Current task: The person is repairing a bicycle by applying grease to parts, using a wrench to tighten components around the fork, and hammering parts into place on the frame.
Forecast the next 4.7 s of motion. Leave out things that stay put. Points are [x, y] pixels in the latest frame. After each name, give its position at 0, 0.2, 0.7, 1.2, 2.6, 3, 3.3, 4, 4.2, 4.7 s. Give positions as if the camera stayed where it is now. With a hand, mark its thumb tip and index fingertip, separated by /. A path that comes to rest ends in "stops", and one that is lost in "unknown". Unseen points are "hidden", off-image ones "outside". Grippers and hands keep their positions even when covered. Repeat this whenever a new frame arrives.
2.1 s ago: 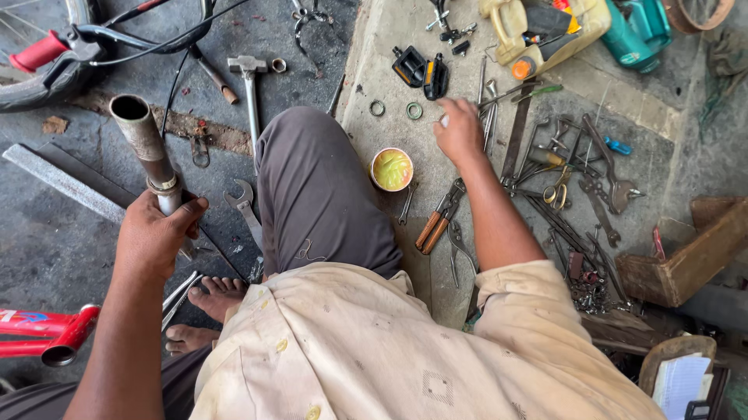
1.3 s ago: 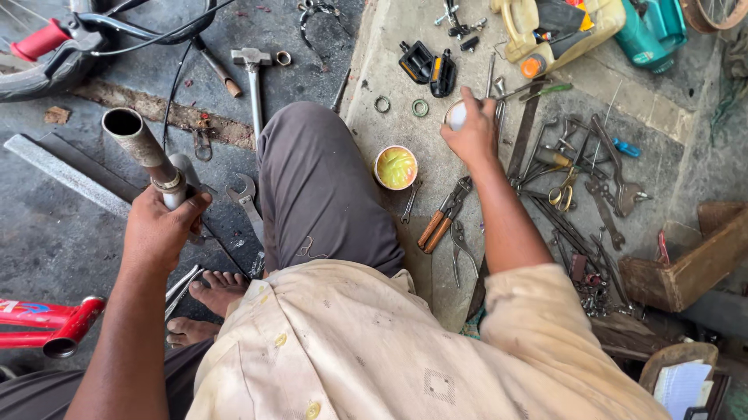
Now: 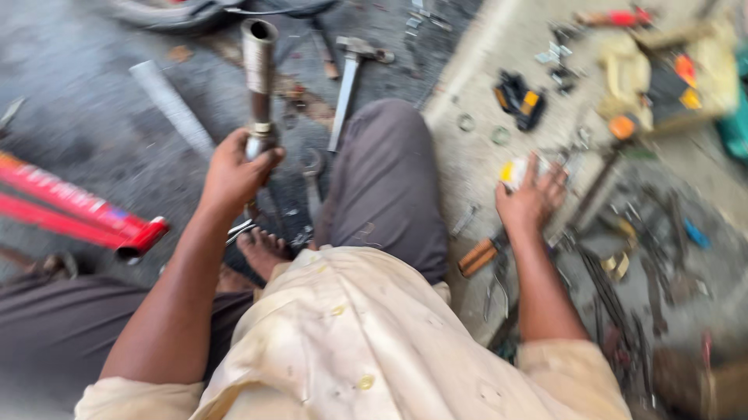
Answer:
silver bicycle fork: [261, 131] [241, 143] [175, 165] [202, 165] [165, 128] [168, 131] [168, 120] [160, 144] [156, 153] [160, 145]
white grease tub lid: [524, 173] [524, 199] stops
large open-ended wrench: [313, 189] [313, 189] [324, 186] [308, 101] [234, 139] [163, 166] [180, 161] [205, 148] [201, 132] [196, 168]
left hand: [283, 149]/[270, 138] [266, 153]/[254, 135] [215, 169]/[182, 145] [238, 173]/[180, 122] [187, 134]/[160, 121] [191, 129]/[170, 126] [197, 130]/[161, 119] [178, 150]/[155, 142] [171, 155]/[141, 151] [179, 156]/[148, 151]
right hand: [499, 183]/[536, 151] [450, 158]/[471, 139] [321, 178]/[332, 164] [303, 93]/[306, 82] [258, 160]/[259, 142] [219, 160]/[218, 147] [234, 156]/[236, 145] [237, 145]/[240, 140] [227, 145]/[229, 138] [232, 172]/[234, 159]

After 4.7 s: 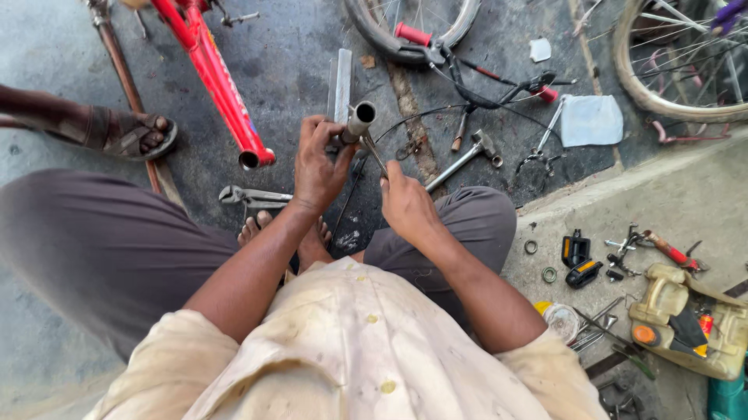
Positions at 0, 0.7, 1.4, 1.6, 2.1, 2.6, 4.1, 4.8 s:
silver bicycle fork: [351, 133] [354, 131] [388, 130] [390, 132] [369, 134] [358, 138] [443, 98] [374, 132]
large open-ended wrench: [379, 161] [436, 165] [414, 161] [412, 160] [422, 179] [409, 165] hidden hidden
left hand: [354, 147]/[342, 131] [370, 147]/[355, 99] [392, 144]/[388, 113] [396, 147]/[389, 119] [373, 143]/[367, 123] [361, 151]/[355, 130] [452, 120]/[442, 107] [369, 155]/[360, 131]
right hand: [383, 178]/[389, 171] [427, 181]/[426, 165] [420, 179]/[429, 175] [422, 176]/[428, 174] [421, 188]/[419, 179] [395, 184]/[398, 175] [460, 153]/[478, 120] [527, 210]/[535, 198]

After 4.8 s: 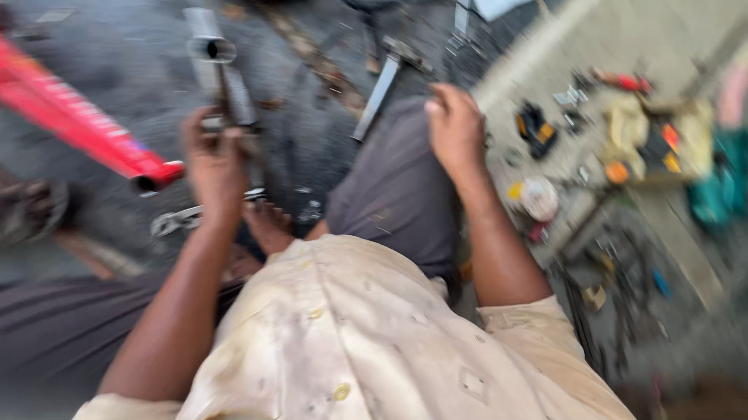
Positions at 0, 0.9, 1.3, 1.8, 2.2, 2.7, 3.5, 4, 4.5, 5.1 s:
silver bicycle fork: [222, 99] [288, 73] [220, 115] [224, 113] [204, 128] [197, 131] [202, 135] [211, 104] outside outside
large open-ended wrench: hidden hidden [449, 212] [472, 217] [394, 159] [252, 139] [272, 171] [306, 130] [357, 116] [445, 115]
left hand: [233, 128]/[205, 106] [298, 100]/[280, 84] [253, 127]/[215, 90] [262, 132]/[207, 89] [218, 139]/[200, 125] [213, 139]/[191, 127] [209, 140]/[188, 124] [228, 113]/[207, 99] [202, 29]/[202, 29] [258, 19]/[243, 6]
right hand: [433, 109]/[437, 91] [465, 142]/[471, 130] [448, 222]/[464, 220] [464, 226]/[477, 220] [392, 175]/[391, 148] [273, 165]/[269, 138] [278, 176]/[279, 159] [310, 151]/[306, 148] [351, 124]/[345, 123] [438, 133]/[437, 129]

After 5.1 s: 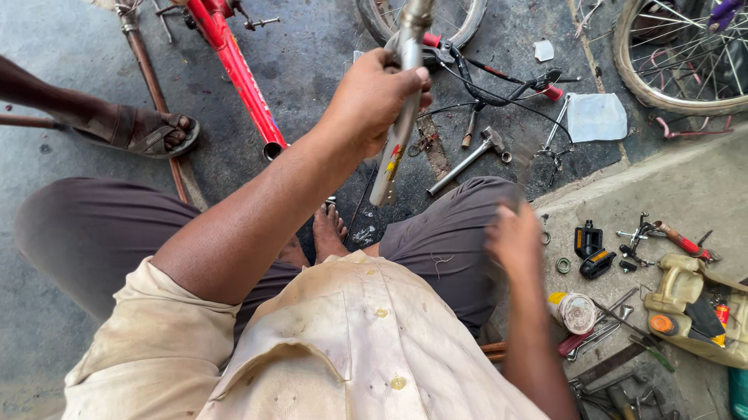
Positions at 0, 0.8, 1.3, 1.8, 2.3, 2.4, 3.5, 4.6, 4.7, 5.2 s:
silver bicycle fork: [409, 52] [397, 126] [382, 153] [339, 144] [336, 112] [332, 93] [307, 121] [293, 86] [318, 83] [281, 95]
red bicycle frame: [231, 58] [231, 58] [188, 68] outside outside outside [227, 26] [248, 54] [260, 50] [217, 48]
left hand: [424, 74]/[413, 63] [282, 150]/[236, 114] [267, 143]/[240, 128] outside outside outside/[284, 2] [313, 88]/[278, 69] [312, 97]/[286, 74] [322, 93]/[291, 64] [289, 115]/[266, 91]
right hand: [503, 216]/[502, 213] [362, 162]/[367, 153] [355, 189]/[361, 186] [316, 177]/[320, 174] [306, 149]/[312, 144] [301, 134]/[308, 129] [275, 149]/[285, 146] [327, 139]/[331, 104] [324, 132]/[317, 109] [281, 141]/[270, 130]

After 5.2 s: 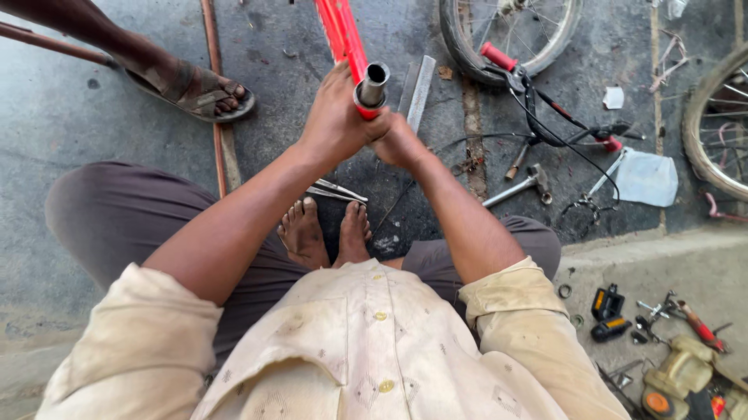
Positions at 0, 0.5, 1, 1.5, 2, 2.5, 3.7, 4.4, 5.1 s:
silver bicycle fork: [372, 91] [374, 92] [390, 76] [374, 67] [366, 171] [388, 135] [380, 132] [386, 122] [381, 129]
red bicycle frame: [344, 35] [341, 34] [355, 36] [351, 34] [373, 96] [360, 108] [345, 41] [350, 51] [348, 42]
greased ball bearing ring: [576, 321] [576, 321] [576, 321] [576, 321] [576, 321] hidden [372, 79] [368, 100] [369, 96]
silver threaded headset ring: [565, 291] [565, 291] [565, 291] [565, 291] [565, 291] [565, 291] [394, 78] hidden hidden
left hand: [387, 118]/[373, 88] [380, 113]/[364, 74] [396, 134]/[375, 127] [386, 130]/[372, 127] [395, 140]/[388, 117] [386, 133]/[386, 120] [382, 138]/[371, 128] [385, 137]/[376, 133] [385, 144]/[374, 127]
right hand: [357, 135]/[350, 122] [394, 137]/[386, 93] [375, 99]/[388, 59] [362, 112]/[388, 63] [356, 94]/[369, 80] [604, 287]/[619, 271] [378, 94]/[387, 59] [373, 120]/[373, 80] [371, 116]/[372, 80]

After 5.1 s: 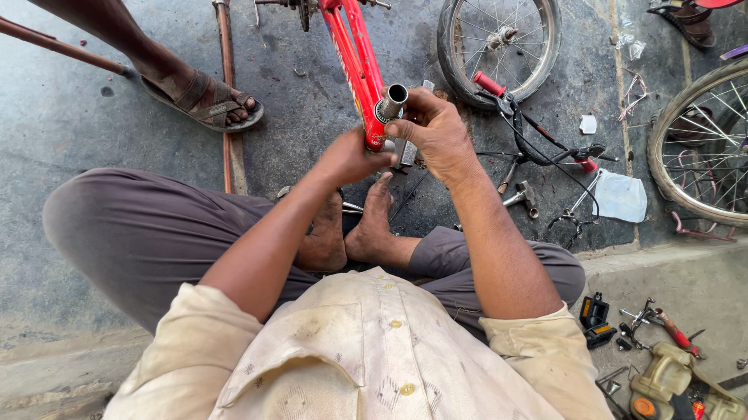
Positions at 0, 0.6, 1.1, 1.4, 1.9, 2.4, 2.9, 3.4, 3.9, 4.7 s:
silver bicycle fork: [386, 142] [414, 156] [405, 159] [388, 161] [376, 111] [373, 121] stops
red bicycle frame: [356, 58] [412, 120] [401, 119] [374, 46] [335, 42] [334, 49] [333, 55] [333, 47] [340, 45] [335, 48]
greased ball bearing ring: [385, 112] hidden hidden hidden [367, 118] [369, 122] stops
silver threaded headset ring: hidden [602, 227] [613, 284] [619, 312] [395, 96] [378, 99] [378, 101] [377, 98] [381, 100] [382, 105]
left hand: [390, 156]/[378, 140] [409, 138]/[402, 105] [399, 130]/[392, 94] [399, 133]/[393, 91] [388, 130]/[383, 101] [390, 134]/[384, 92] [393, 131]/[382, 88] [399, 132]/[386, 97] stops
right hand: [385, 131]/[385, 97] [592, 236]/[601, 227] [564, 324]/[577, 321] [602, 304]/[618, 299] [397, 117]/[413, 96] [384, 119]/[380, 65] [373, 119]/[377, 86] [376, 127]/[417, 86] [381, 134]/[416, 87] [404, 148]/[436, 115]

